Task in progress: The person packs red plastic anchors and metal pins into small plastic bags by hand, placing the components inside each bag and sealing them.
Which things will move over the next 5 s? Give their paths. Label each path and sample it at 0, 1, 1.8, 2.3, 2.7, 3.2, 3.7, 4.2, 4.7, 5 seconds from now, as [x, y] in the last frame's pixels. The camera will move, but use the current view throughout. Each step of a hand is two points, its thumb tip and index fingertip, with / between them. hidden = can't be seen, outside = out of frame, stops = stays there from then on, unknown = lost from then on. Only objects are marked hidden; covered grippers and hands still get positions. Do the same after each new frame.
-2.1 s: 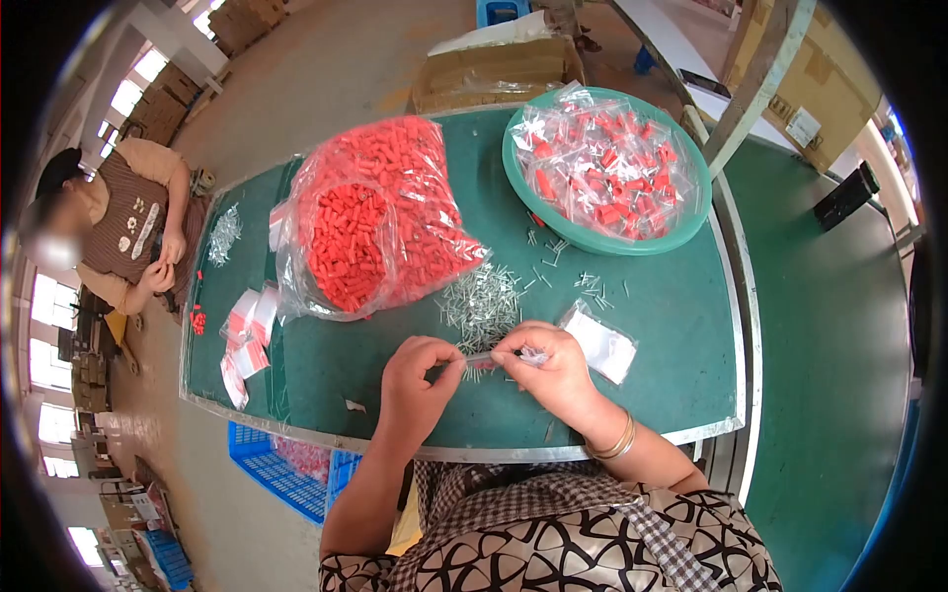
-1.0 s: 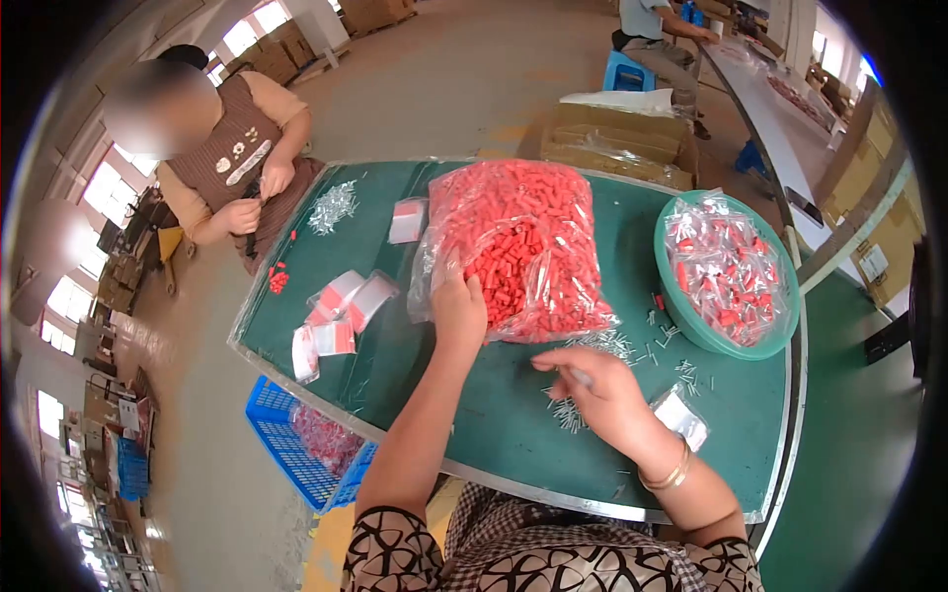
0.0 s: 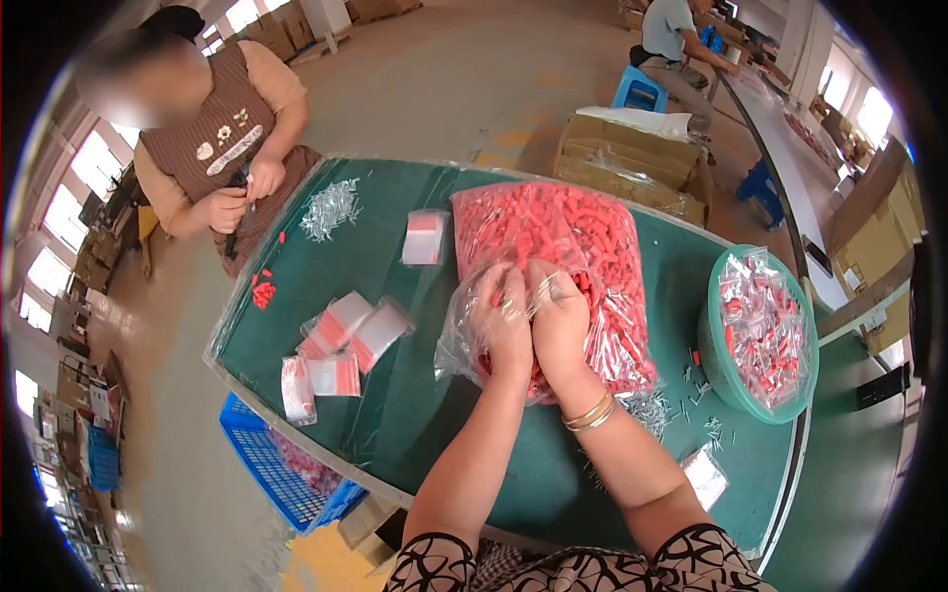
folded bundle of small plastic bags: hidden [310, 250] [316, 218] [540, 377] hidden hidden hidden [280, 268] [294, 261] [305, 256]
handful of red plastic anchors: [529, 289] [292, 261] [316, 273] [316, 273] [316, 273] [316, 273] [316, 273] [316, 273] hidden hidden
handful of red plastic anchors: hidden hidden hidden hidden hidden [546, 289] [574, 314] [283, 286] [299, 290] [304, 286]
left hand: [513, 274]/[509, 267] [270, 248]/[278, 245] [288, 247]/[293, 246] [482, 397]/[489, 381] [525, 279]/[510, 250] [535, 269]/[533, 268] [557, 292]/[556, 282] [257, 271]/[265, 266] [277, 273]/[282, 267] [252, 278]/[258, 277]
right hand: [534, 273]/[531, 268] [287, 241]/[292, 240] [309, 226]/[302, 234] [538, 376]/[529, 367] [539, 272]/[542, 260] [559, 269]/[549, 262] [588, 298]/[572, 285] [263, 262]/[269, 265] [280, 264]/[280, 260] [280, 270]/[273, 274]

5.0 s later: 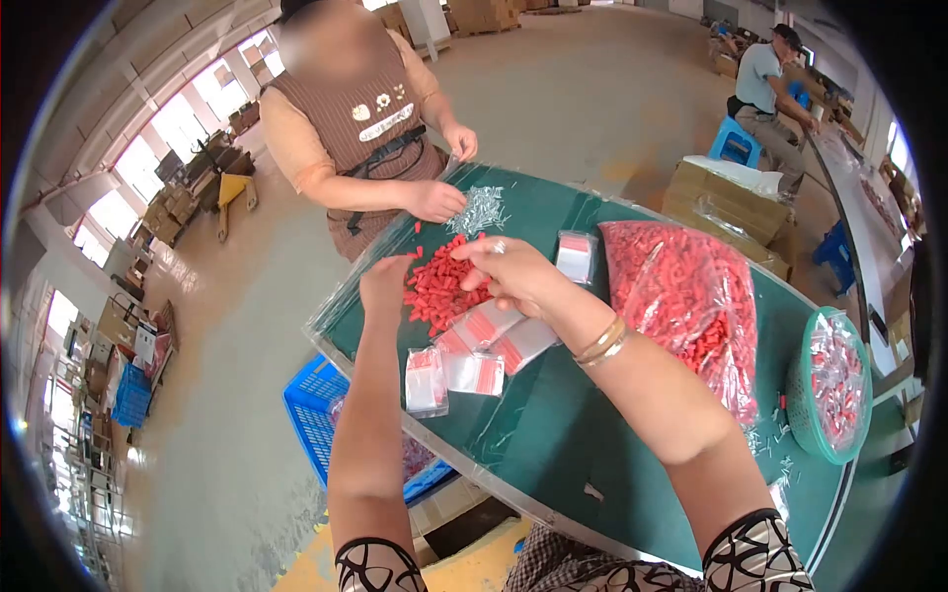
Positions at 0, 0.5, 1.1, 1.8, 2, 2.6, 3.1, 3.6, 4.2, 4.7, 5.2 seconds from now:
folded bundle of small plastic bags: [499, 247] [738, 492] [776, 502] [769, 500] [766, 501] [763, 504] [765, 518] hidden hidden hidden hidden
left hand: [409, 257]/[411, 258] [662, 464]/[664, 457] [697, 471]/[701, 461] [712, 438]/[714, 432] [697, 416]/[697, 411] [746, 464]/[750, 458] [750, 469]/[756, 464] [743, 533]/[730, 533] [706, 522]/[698, 517] [671, 515]/[660, 512] [669, 521]/[665, 515]
right hand: [471, 255]/[455, 258] [726, 484]/[713, 488] [770, 494]/[761, 491] [762, 495]/[752, 490] [758, 496]/[749, 491] [756, 501]/[745, 497] [780, 492]/[762, 487] [735, 482]/[714, 472] [695, 487]/[671, 479] [660, 495]/[637, 487] [669, 483]/[657, 465]

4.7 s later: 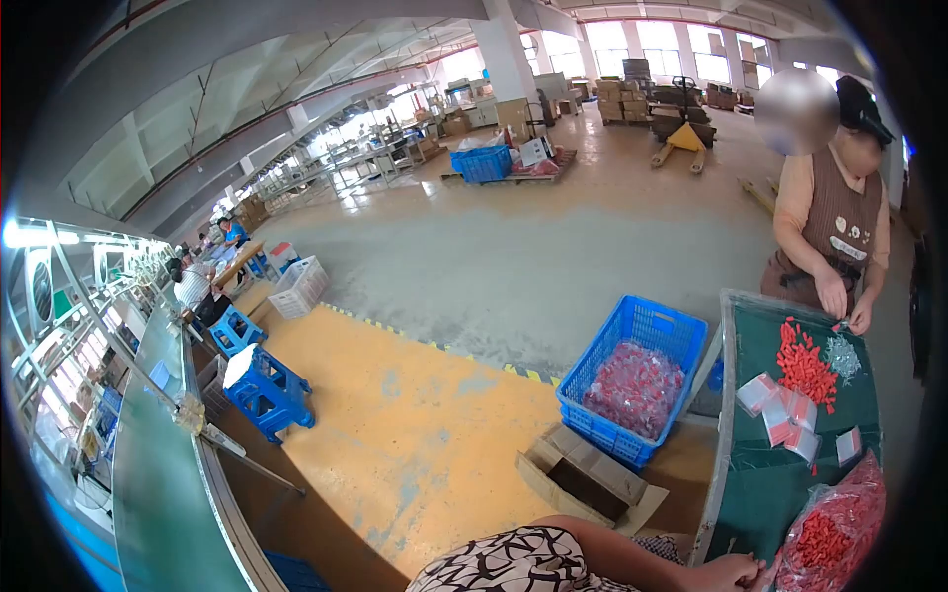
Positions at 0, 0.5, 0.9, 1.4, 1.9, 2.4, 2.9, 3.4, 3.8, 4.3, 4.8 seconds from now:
left hand: [746, 591]/[743, 586] outside/[741, 591] outside outside outside outside outside outside outside outside outside
right hand: [760, 574]/[753, 562] [760, 580]/[761, 571] outside outside outside outside outside outside outside stops

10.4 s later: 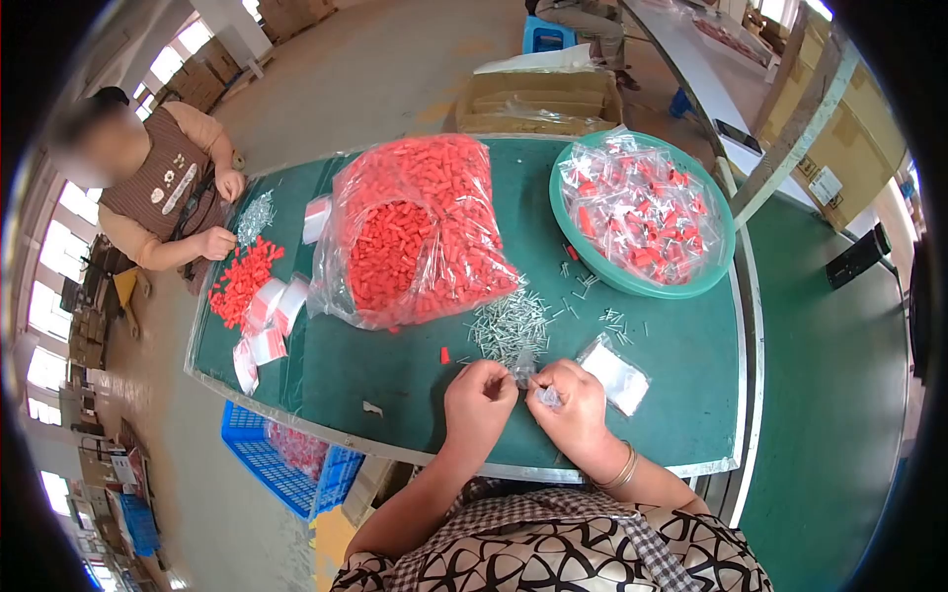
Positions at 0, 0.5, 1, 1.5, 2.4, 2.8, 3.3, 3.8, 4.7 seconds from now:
small clear zip bag: [523, 371] [507, 377] [509, 398] [521, 397] [529, 384] [527, 385] stops
folded bundle of small plastic bags: [548, 397] [536, 407] [531, 411] [544, 402] [550, 389] [548, 390] [547, 396] stops
pinch of metal pins: hidden hidden hidden hidden [486, 352] [517, 380] hidden hidden hidden
left hand: [508, 379]/[504, 371] [504, 386]/[491, 340] [508, 404]/[504, 350] [497, 379]/[494, 350] [479, 350]/[477, 343] [508, 390]/[511, 379] [479, 379]/[479, 367] [452, 355]/[448, 342] [382, 345]/[390, 325]
right hand: [533, 389]/[540, 385] [518, 413]/[516, 365] [507, 428]/[505, 385] [512, 427]/[515, 381] [517, 412]/[522, 370] [516, 409]/[522, 369] [515, 415]/[519, 374] [513, 418]/[517, 376] [509, 415]/[511, 375]

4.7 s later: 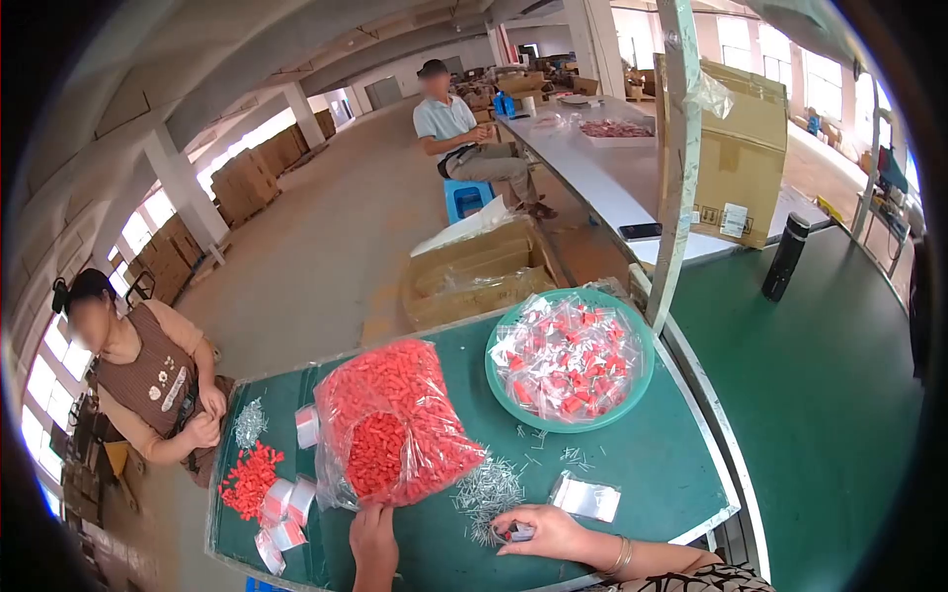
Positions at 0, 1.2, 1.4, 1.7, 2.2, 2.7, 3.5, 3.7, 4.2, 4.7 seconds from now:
small clear zip bag: [505, 531] [501, 539] [497, 536] [497, 534] [503, 539] [497, 540] [495, 541] [494, 553] [490, 561] [501, 554]
left hand: [388, 523]/[390, 508] [492, 543]/[492, 530] [487, 542]/[485, 536] [483, 542]/[480, 534] [493, 541]/[491, 540] [487, 544]/[484, 540] [480, 542]/[476, 543] [484, 556]/[479, 557] [480, 564]/[472, 564] [484, 555]/[480, 556]
right hand: [500, 552]/[494, 524] [505, 553]/[495, 541] [504, 540]/[499, 533] [507, 533]/[505, 528] [510, 540]/[508, 535] [509, 540]/[505, 531] [499, 538]/[499, 533] [501, 549]/[502, 544] [498, 548]/[498, 544] [505, 540]/[507, 538]

